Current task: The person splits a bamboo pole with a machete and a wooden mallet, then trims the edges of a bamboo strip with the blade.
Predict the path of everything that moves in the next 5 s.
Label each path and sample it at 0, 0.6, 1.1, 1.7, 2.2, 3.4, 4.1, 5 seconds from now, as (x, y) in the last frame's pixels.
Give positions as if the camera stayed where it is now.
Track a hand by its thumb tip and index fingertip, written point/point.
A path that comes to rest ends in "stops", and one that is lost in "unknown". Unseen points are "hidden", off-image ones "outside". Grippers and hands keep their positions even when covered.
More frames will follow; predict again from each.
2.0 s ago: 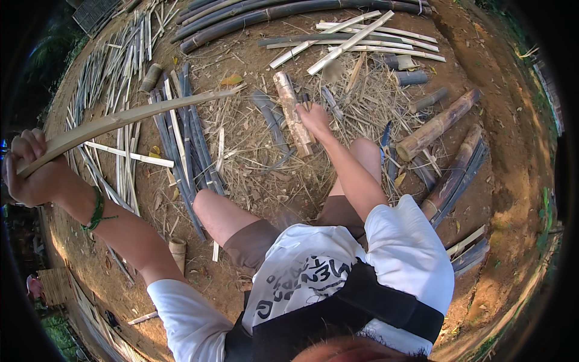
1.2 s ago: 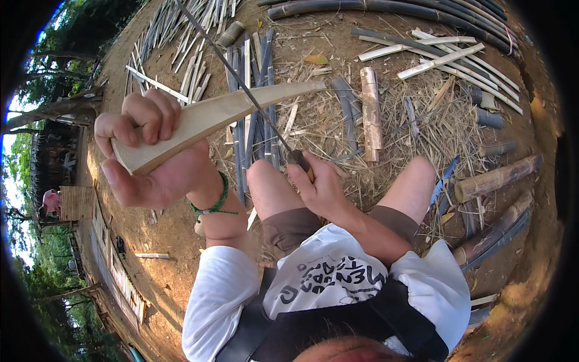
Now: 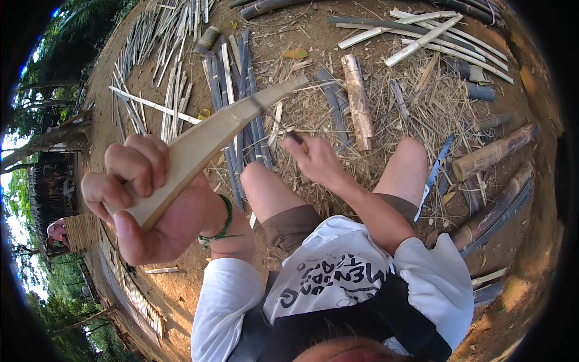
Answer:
long flat bamboo strip: (217, 129) (206, 114) (172, 123) (167, 123) (182, 114) (168, 76) (181, 82) (205, 79)
machete with wooden handle: (262, 109) (298, 101) (267, 115) (283, 119) (258, 106) (260, 85) (206, 77) (256, 76)
left hand: (118, 221)/(123, 197) (87, 179)/(98, 168) (45, 167)/(59, 166) (45, 171)/(57, 168) (57, 210)/(58, 179) unknown
right hand: (291, 142)/(299, 147) (313, 125)/(321, 138) (295, 148)/(307, 163) (303, 143)/(313, 158) (291, 141)/(302, 156) (287, 142)/(285, 160) (244, 151)/(256, 159) (274, 134)/(281, 148)

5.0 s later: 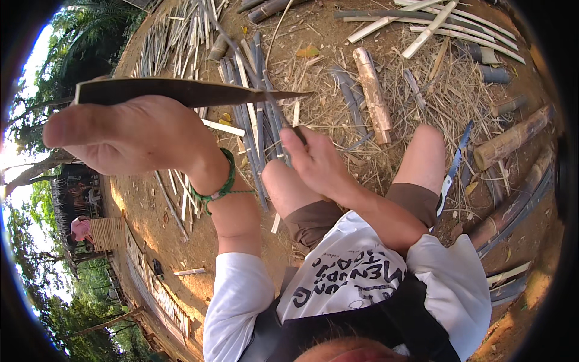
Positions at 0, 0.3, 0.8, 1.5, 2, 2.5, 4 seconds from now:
long flat bamboo strip: (197, 93) (199, 89) (199, 93) (198, 79) (184, 76) (182, 90) (195, 94)
machete with wooden handle: (258, 81) (280, 88) (313, 107) (282, 93) (300, 105) (289, 98) (232, 82)
left hand: (51, 149)/(113, 108) (45, 132)/(105, 116) (45, 134)/(104, 119) (56, 84)/(74, 72) (52, 83)/(82, 71) (57, 105)/(75, 105) (58, 108)/(101, 91)
right hand: (280, 135)/(291, 147) (289, 136)/(294, 148) (316, 122)/(324, 142) (302, 120)/(313, 138) (315, 132)/(325, 147) (302, 128)/(314, 145) (252, 133)/(265, 153)

